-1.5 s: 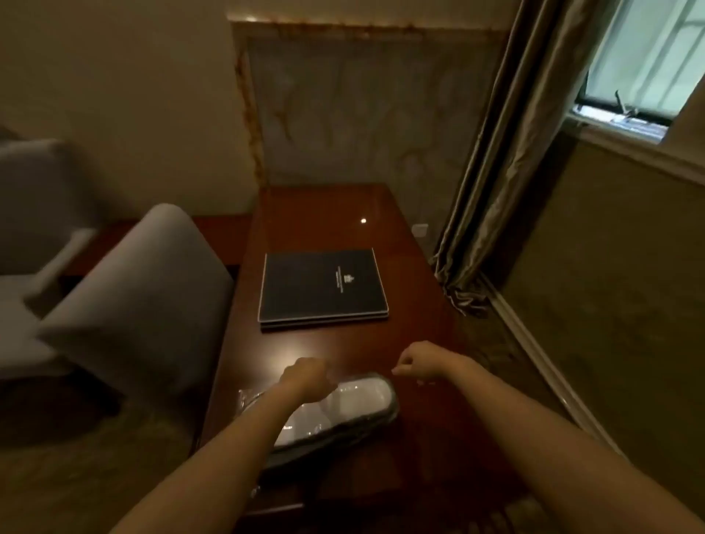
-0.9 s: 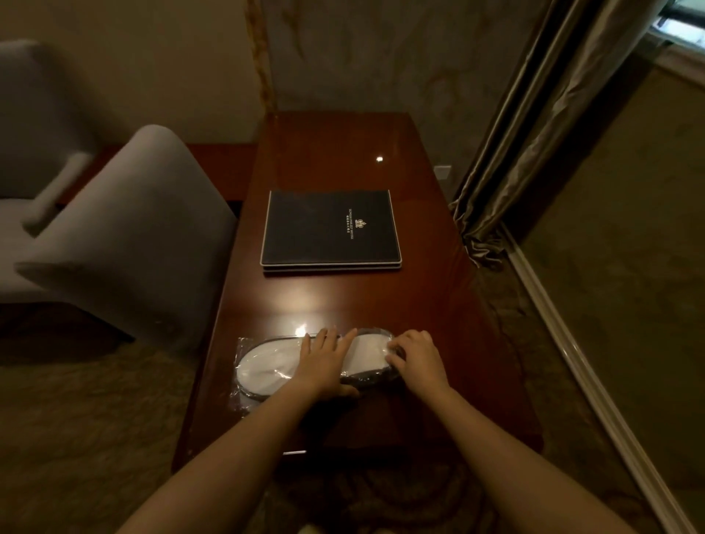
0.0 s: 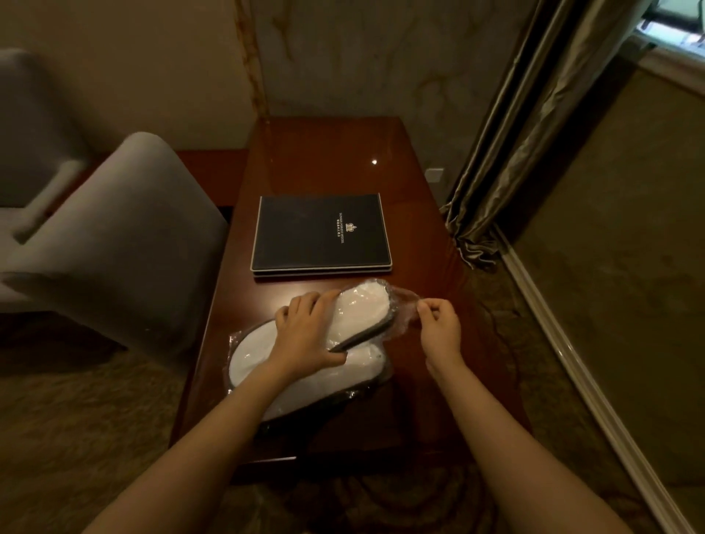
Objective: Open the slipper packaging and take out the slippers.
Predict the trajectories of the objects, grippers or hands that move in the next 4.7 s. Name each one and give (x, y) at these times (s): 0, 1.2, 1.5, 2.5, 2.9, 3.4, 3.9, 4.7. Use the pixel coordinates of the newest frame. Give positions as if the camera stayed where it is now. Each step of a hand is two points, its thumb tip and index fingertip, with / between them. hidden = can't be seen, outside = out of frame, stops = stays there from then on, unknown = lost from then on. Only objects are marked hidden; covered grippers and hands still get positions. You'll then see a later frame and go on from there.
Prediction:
white slipper with dark trim: (319, 330) (315, 301) (338, 270) (363, 301) (385, 307) (429, 302) (427, 258) (394, 281)
stacked pair of white slippers: (325, 383) (325, 383) (325, 383) (325, 383) (325, 383) (325, 383) (325, 383) (302, 374)
clear plastic slipper bag: (323, 330) (312, 302) (306, 289) (288, 301) (295, 308) (280, 307) (305, 297) (288, 293)
clear plastic slipper bag: (325, 385) (325, 385) (325, 385) (325, 385) (325, 385) (325, 385) (325, 385) (301, 375)
left hand: (349, 353)/(338, 289) (352, 324)/(323, 249) (340, 331)/(310, 243) (302, 274)/(307, 258) (315, 284)/(321, 263) (306, 277)/(308, 273) (337, 268)/(337, 269) (377, 370)/(362, 321)
right hand: (422, 302)/(418, 302) (369, 249)/(370, 248) (411, 210)/(406, 212) (387, 257)/(382, 252) (379, 276)/(378, 270) (430, 276)/(430, 273) (438, 267)/(436, 269) (403, 301)/(399, 287)

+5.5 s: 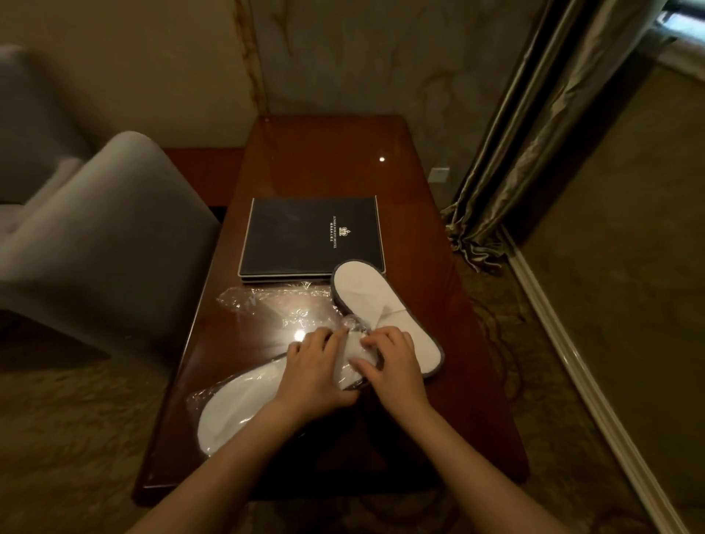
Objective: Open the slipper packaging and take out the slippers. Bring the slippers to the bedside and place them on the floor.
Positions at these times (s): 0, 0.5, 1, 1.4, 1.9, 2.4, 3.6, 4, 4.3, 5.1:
white slipper with dark trim: (386, 315) (386, 315) (386, 315) (386, 315) (386, 315) (386, 315) (386, 315) (386, 315) (416, 296) (452, 276)
stacked pair of white slippers: (281, 388) (282, 377) (289, 358) (283, 359) (290, 341) (308, 342) (413, 314) (443, 318) (445, 311) (444, 307)
clear plastic slipper bag: (279, 390) (280, 378) (306, 349) (296, 350) (289, 343) (283, 360) (256, 335) (263, 336) (249, 390) (249, 390)
left hand: (361, 389)/(346, 324) (358, 385)/(344, 307) (349, 364)/(316, 278) (346, 367)/(308, 276) (338, 378)/(299, 272) (300, 321)/(295, 282) (295, 332)/(296, 307) (331, 328)/(328, 299) (381, 337)/(381, 339) (388, 311)/(374, 304)
right hand: (349, 358)/(358, 341) (383, 321)/(380, 325) (391, 287)/(400, 278) (358, 346)/(367, 350) (339, 294)/(337, 289) (362, 275)/(364, 274) (416, 286)/(416, 284) (456, 300)/(461, 304) (460, 296)/(462, 301) (459, 296)/(455, 299)

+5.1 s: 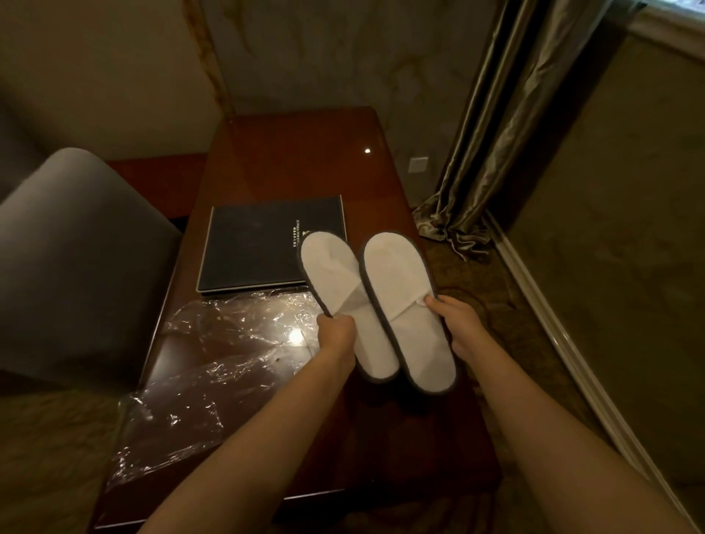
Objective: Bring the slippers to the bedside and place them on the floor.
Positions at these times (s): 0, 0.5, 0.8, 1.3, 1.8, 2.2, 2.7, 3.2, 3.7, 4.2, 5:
white slipper with dark trim: (348, 303) (217, 310) outside outside outside outside outside outside outside outside outside
stacked pair of white slippers: (409, 309) (333, 278) (207, 294) outside outside outside outside outside outside outside outside
left hand: (347, 320)/(336, 312) (245, 306)/(226, 298) (84, 351)/(58, 352) outside outside outside outside outside outside outside outside
right hand: (422, 298)/(421, 300) (346, 269)/(345, 269) (209, 280)/(209, 283) outside outside outside outside outside outside outside outside

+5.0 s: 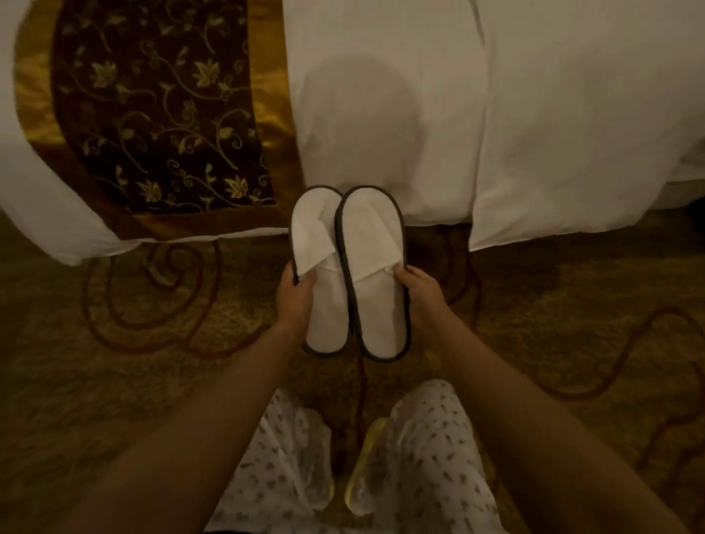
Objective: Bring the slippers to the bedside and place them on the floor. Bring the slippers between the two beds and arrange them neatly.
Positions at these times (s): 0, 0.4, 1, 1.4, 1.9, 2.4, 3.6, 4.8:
white slipper with dark trim: (322, 270) (315, 293) (303, 299) (311, 303) (337, 306) (308, 278) outside outside
stacked pair of white slippers: (374, 272) (350, 295) (356, 301) (357, 306) (354, 314) (354, 314) hidden hidden
left hand: (313, 267)/(306, 254) (309, 293)/(303, 284) (295, 299)/(286, 291) (302, 302)/(294, 292) (330, 305)/(331, 287) (296, 270)/(298, 257) outside outside
right hand: (392, 265)/(388, 268) (360, 288)/(363, 288) (365, 296)/(371, 297) (369, 299)/(380, 291) (342, 296)/(335, 285) (320, 258)/(318, 249) outside outside

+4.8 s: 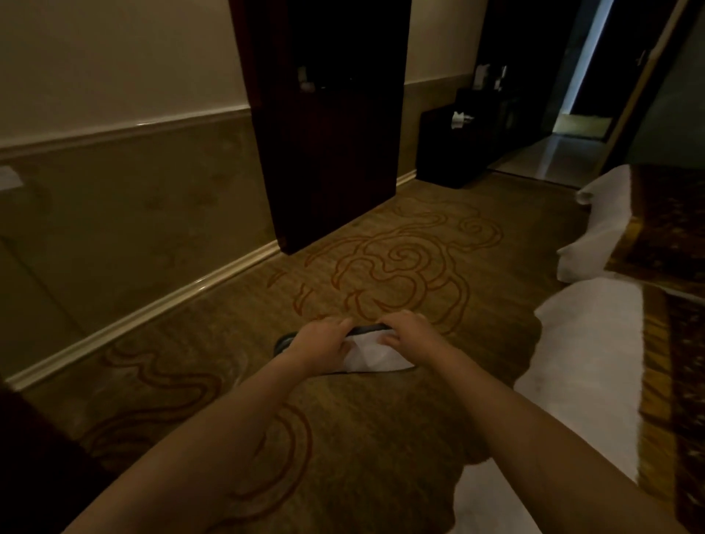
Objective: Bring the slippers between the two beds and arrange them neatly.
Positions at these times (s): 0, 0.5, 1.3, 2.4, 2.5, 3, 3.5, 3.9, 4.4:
white slipper with dark trim: (357, 350) (390, 251) (487, 197) (611, 189) (620, 190) (654, 192) (697, 203) outside outside
left hand: (350, 339)/(350, 327) (387, 242)/(386, 238) (488, 192)/(485, 190) (613, 184)/(614, 186) (623, 184)/(624, 187) (658, 186)/(660, 190) (701, 198)/(702, 202) outside outside
right hand: (379, 333)/(377, 328) (404, 241)/(403, 240) (499, 194)/(500, 195) (624, 190)/(625, 192) (634, 190)/(635, 193) (667, 194)/(669, 197) outside outside outside

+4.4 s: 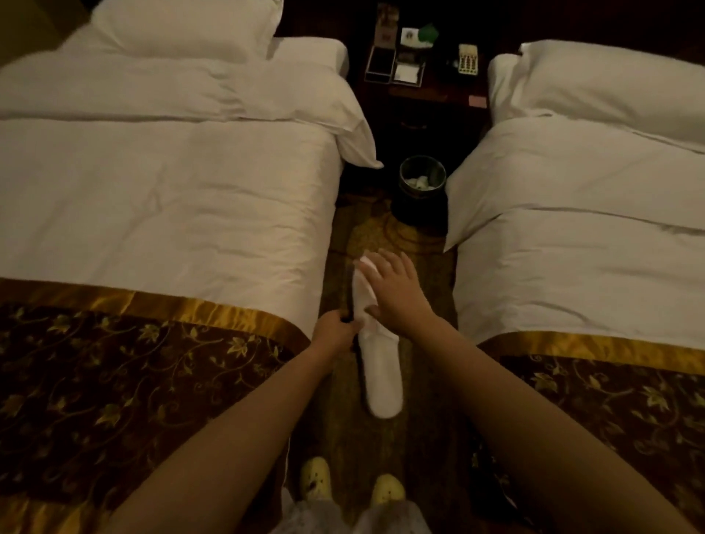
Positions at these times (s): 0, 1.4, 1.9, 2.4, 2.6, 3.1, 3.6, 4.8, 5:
white slipper with dark trim: (377, 336) (369, 357) (378, 339) stops
left hand: (361, 316)/(357, 324) (346, 363)/(350, 364) (343, 371)/(346, 371) (346, 370)/(350, 369) (348, 368)/(352, 368) (352, 366)/(342, 353) (352, 375)/(346, 360) (362, 343)/(357, 327) (364, 341)/(358, 326)
right hand: (363, 305)/(356, 259) (374, 372)/(371, 344) (378, 353)/(380, 327) (372, 381)/(368, 358) (378, 373)/(372, 361) (381, 368)/(379, 353) (375, 389)/(378, 362) (390, 350)/(395, 330) (389, 351)/(396, 331)

